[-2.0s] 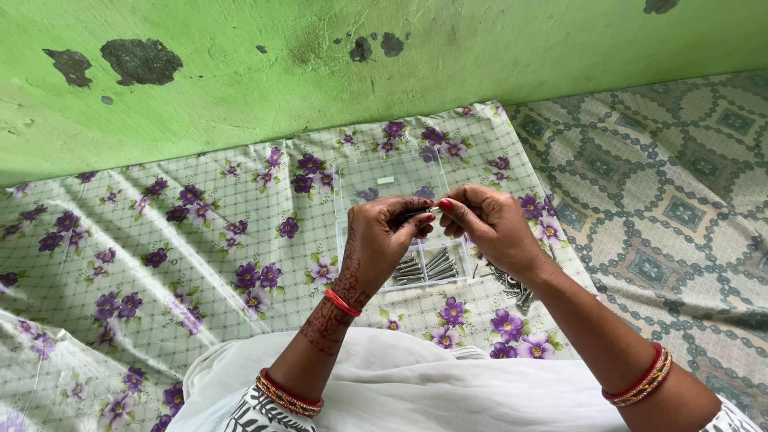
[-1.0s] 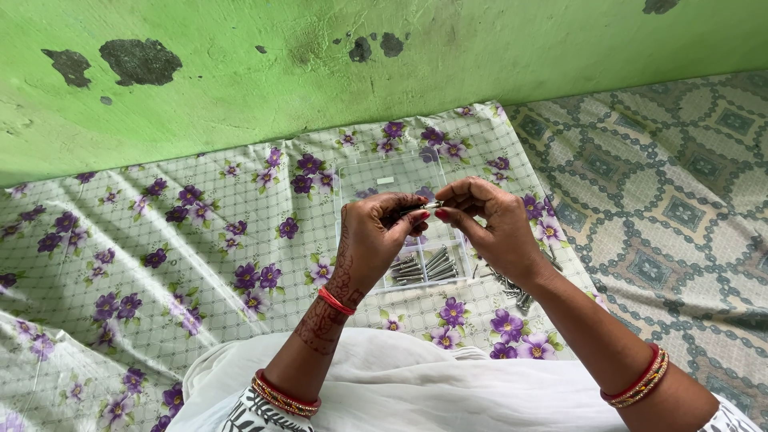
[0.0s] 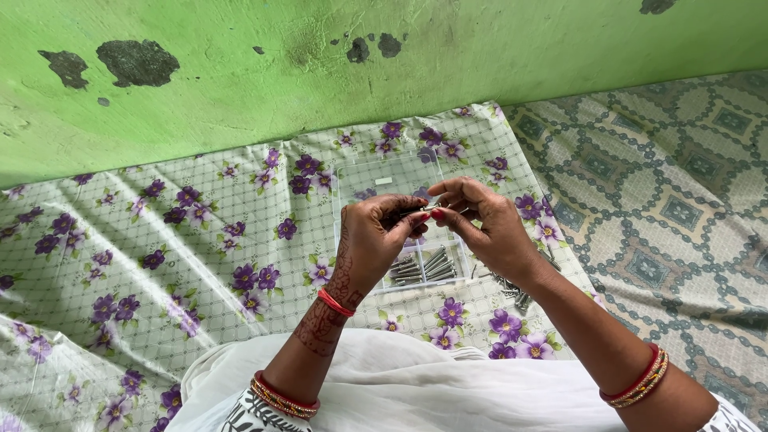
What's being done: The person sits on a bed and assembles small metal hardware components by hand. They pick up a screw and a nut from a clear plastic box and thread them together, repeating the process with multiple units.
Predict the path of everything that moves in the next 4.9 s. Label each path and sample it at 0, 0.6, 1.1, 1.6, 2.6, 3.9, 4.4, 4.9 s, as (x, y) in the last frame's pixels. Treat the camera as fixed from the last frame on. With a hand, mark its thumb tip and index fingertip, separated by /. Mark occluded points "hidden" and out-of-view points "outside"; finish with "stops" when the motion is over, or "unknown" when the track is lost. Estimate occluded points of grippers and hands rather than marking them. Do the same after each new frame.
long silver screw: (424, 209) (423, 209) (424, 209) (424, 211) (422, 225) hidden hidden hidden
left hand: (418, 213)/(423, 202) (419, 213)/(423, 202) (423, 214)/(426, 203) (422, 215)/(425, 204) (420, 230)/(423, 224) (399, 256)/(398, 264) (401, 264)/(400, 269) (404, 263)/(407, 264)
right hand: (438, 215)/(434, 197) (439, 215)/(433, 195) (447, 206)/(436, 197) (442, 209)/(434, 205) (446, 217)/(437, 211) (444, 229)/(444, 221) (465, 214)/(465, 207) (502, 216)/(504, 210)

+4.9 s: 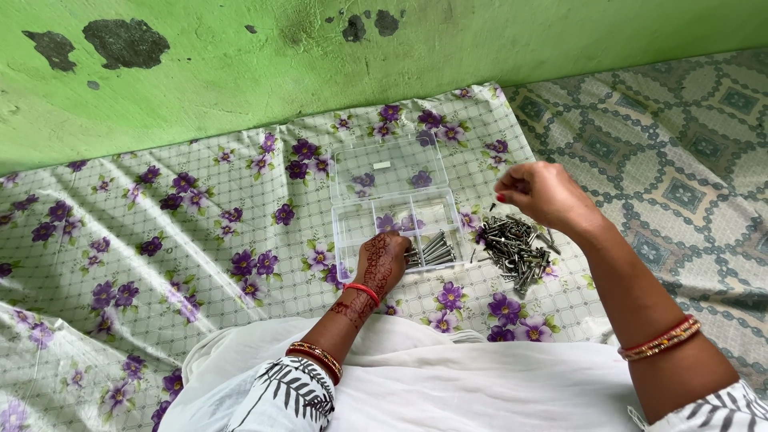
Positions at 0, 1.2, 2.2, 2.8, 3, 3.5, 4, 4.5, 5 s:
long silver screw: hidden (444, 182) (421, 179) (436, 172) (436, 171) (436, 173) (440, 171) stops
left hand: (401, 249)/(404, 250) (429, 198)/(422, 170) (425, 184)/(424, 170) (412, 182)/(423, 166) (412, 181)/(420, 165) (418, 183)/(424, 169) stops
right hand: (499, 198)/(501, 192) (465, 191)/(464, 184) (442, 180)/(438, 172) stops

